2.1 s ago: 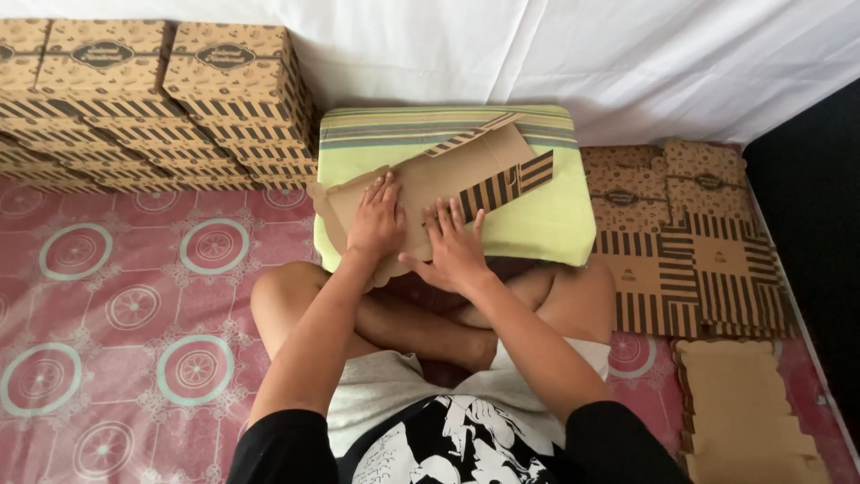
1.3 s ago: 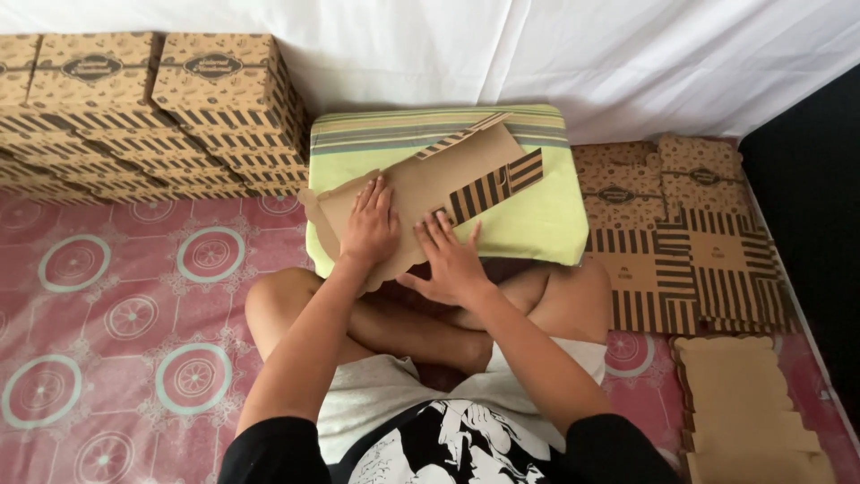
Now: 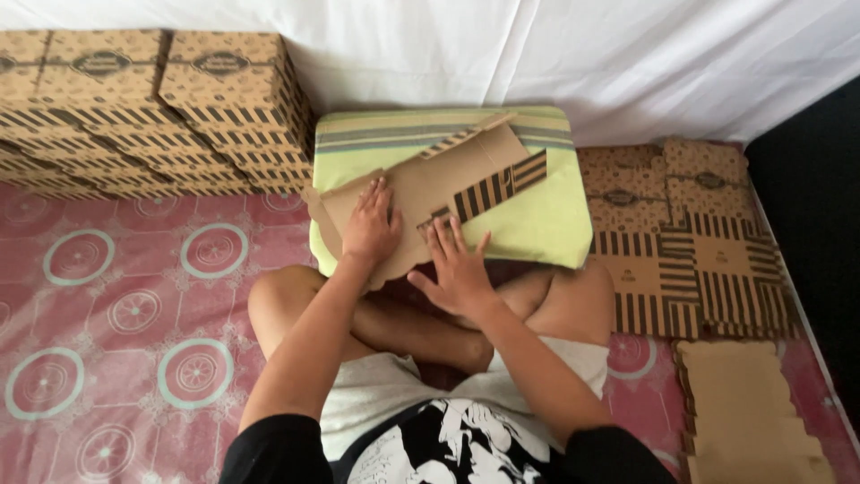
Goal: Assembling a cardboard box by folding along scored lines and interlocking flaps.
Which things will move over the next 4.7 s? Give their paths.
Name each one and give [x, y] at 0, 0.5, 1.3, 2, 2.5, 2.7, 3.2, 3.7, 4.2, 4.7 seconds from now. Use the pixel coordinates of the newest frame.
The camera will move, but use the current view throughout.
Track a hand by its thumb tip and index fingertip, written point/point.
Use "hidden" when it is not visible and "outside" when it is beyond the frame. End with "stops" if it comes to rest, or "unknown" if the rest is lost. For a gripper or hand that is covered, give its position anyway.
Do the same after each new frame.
printed brown cardboard box blank: [422, 190] [422, 190] [425, 190] [425, 190] [423, 198] [426, 191] [450, 226] [488, 190] [497, 190] [488, 193]
left hand: [397, 209]/[390, 191] [399, 211]/[391, 191] [399, 211]/[392, 190] [401, 212]/[393, 191] [341, 235]/[317, 220] [339, 260]/[314, 249] [359, 296]/[326, 259] [406, 258]/[403, 250] [415, 262]/[411, 238] [423, 247]/[404, 241]
right hand: [406, 274]/[430, 231] [403, 260]/[428, 217] [396, 269]/[421, 223] [397, 284]/[430, 231] [519, 208]/[539, 185] [539, 174]/[570, 153] [576, 247]/[582, 242] [585, 231]/[607, 219] [444, 305]/[456, 262] [433, 277]/[458, 236]

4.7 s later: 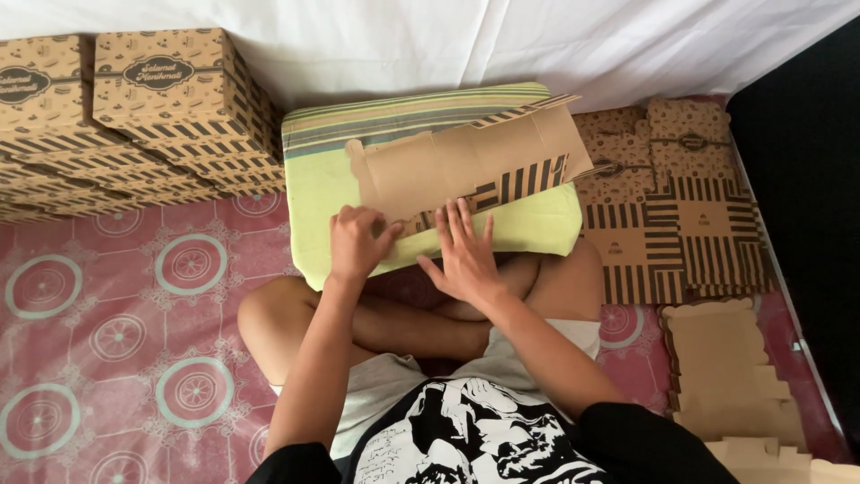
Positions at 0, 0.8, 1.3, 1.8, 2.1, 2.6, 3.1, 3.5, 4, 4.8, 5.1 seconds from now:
left hand: [404, 229]/[384, 224] [387, 234]/[388, 203] [400, 224]/[385, 202] [404, 220]/[386, 200] [392, 220]/[387, 204] [376, 227]/[384, 201] [398, 220]/[384, 199] [397, 219]/[384, 199] [391, 214]/[386, 201] [402, 219]/[382, 201] [405, 221]/[386, 204]
right hand: [417, 259]/[438, 214] [367, 279]/[402, 215] [354, 311]/[368, 247] [431, 239]/[466, 191] [401, 256]/[448, 203] [359, 283]/[394, 217] [377, 323]/[368, 275] [437, 229]/[475, 180] [384, 257]/[426, 200] [361, 317]/[371, 246] [417, 258]/[423, 221]

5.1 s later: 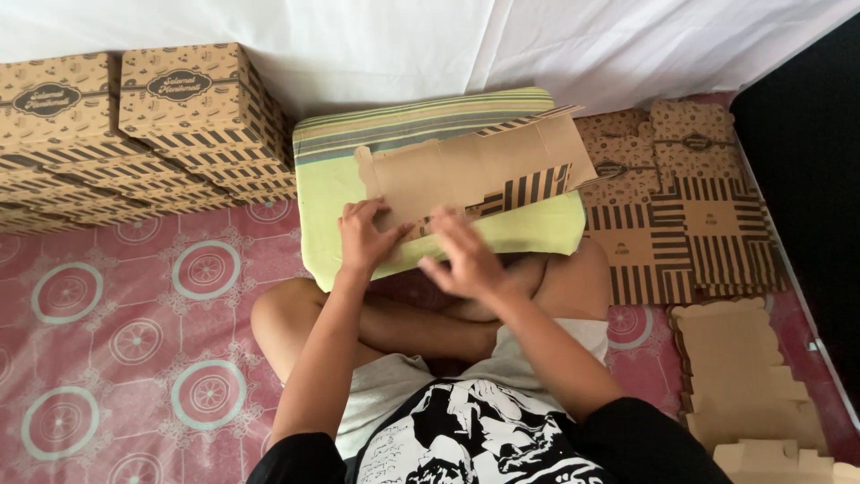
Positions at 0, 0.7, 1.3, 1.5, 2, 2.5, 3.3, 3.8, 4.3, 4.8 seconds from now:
printed brown cardboard box blank: [470, 172] [467, 171] [470, 174] [469, 173] [468, 171] [469, 171] [468, 173] [469, 174] [460, 175] [433, 172]
left hand: [408, 228]/[388, 213] [405, 228]/[386, 212] [388, 230]/[389, 213] [384, 223]/[387, 214] [398, 224]/[385, 213] [395, 228]/[385, 212] [377, 211]/[388, 216] [389, 222]/[386, 216] [381, 268]/[378, 255] [306, 219]/[286, 214]
right hand: [420, 263]/[424, 227] [441, 235]/[469, 190] [375, 283]/[412, 219] [369, 293]/[400, 223] [380, 310]/[368, 267] [430, 256]/[464, 208] [366, 295]/[398, 227] [409, 287]/[399, 247] [572, 209]/[613, 179] [526, 229]/[543, 224]

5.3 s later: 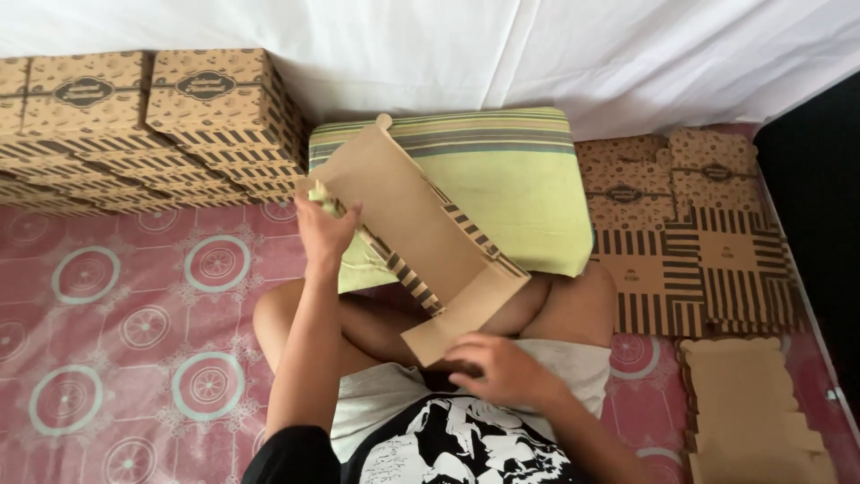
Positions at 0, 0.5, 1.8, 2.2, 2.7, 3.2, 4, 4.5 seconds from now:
printed brown cardboard box blank: [410, 235] [426, 230] [444, 236] [451, 243] [448, 238] [442, 237] [461, 248] [463, 249]
left hand: [357, 205]/[302, 187] [353, 193]/[344, 179] [367, 200]/[361, 189] [374, 210]/[382, 207] [380, 213]/[338, 200] [378, 187]/[355, 173] [491, 164]/[487, 169] [491, 173]/[491, 175]
right hand: [456, 379]/[446, 358] [525, 231]/[540, 223] [498, 183]/[506, 152] [502, 178]/[498, 174] [501, 198]/[529, 143] [505, 194]/[529, 157] [487, 176]/[516, 146] [484, 181]/[512, 146]

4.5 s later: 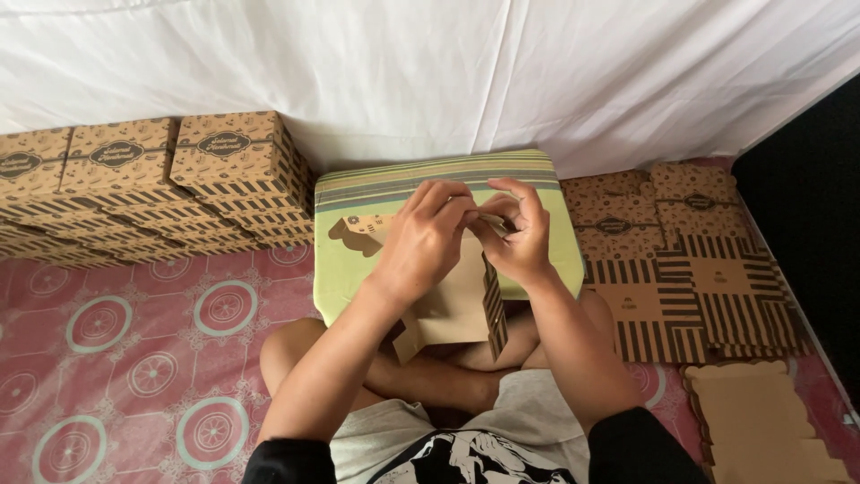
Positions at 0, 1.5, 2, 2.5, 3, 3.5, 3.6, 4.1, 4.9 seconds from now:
printed brown cardboard box blank: [450, 280] [455, 278] [457, 278] [459, 275] [467, 272] [474, 269] [477, 270] [479, 267] [475, 285]
left hand: [471, 208]/[471, 211] [463, 207]/[464, 215] [450, 212]/[454, 219] [447, 212]/[445, 221] [435, 216]/[431, 222] [412, 218]/[412, 225] [410, 217]/[409, 220] [396, 219]/[395, 222] [493, 223]/[490, 218]
right hand: [467, 216]/[489, 183] [474, 223]/[502, 184] [476, 228]/[508, 185] [489, 226]/[528, 179] [498, 225]/[540, 177] [508, 220]/[552, 174] [513, 218]/[555, 173] [518, 220]/[564, 175] [488, 228]/[539, 181]

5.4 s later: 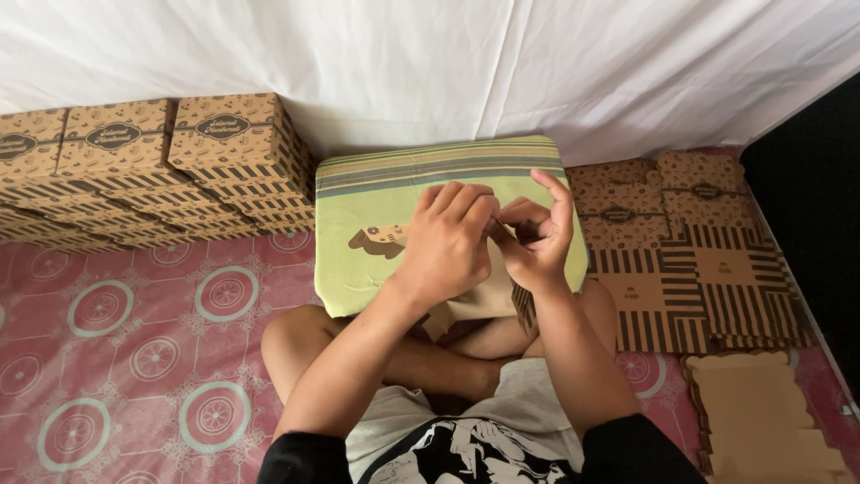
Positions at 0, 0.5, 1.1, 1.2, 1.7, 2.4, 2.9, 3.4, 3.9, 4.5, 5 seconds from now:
printed brown cardboard box blank: [484, 282] [479, 274] [474, 267] [474, 268] [473, 267] [476, 269] [479, 269] [486, 267] [488, 265] [465, 249] [448, 272]
left hand: [481, 218]/[494, 215] [473, 214]/[476, 218] [457, 211]/[457, 216] [453, 213]/[456, 219] [449, 213]/[447, 219] [440, 213]/[436, 217] [426, 215]/[425, 220] [418, 218]/[417, 223] [406, 219]/[403, 225] [413, 210]/[405, 219] [442, 229]/[439, 235]
right hand: [485, 224]/[538, 174] [491, 226]/[544, 177] [505, 224]/[554, 180] [504, 226]/[555, 180] [507, 227]/[558, 183] [515, 228]/[564, 184] [522, 227]/[570, 185] [536, 223]/[584, 179] [538, 223]/[588, 176] [541, 199]/[570, 169] [461, 218]/[455, 214]

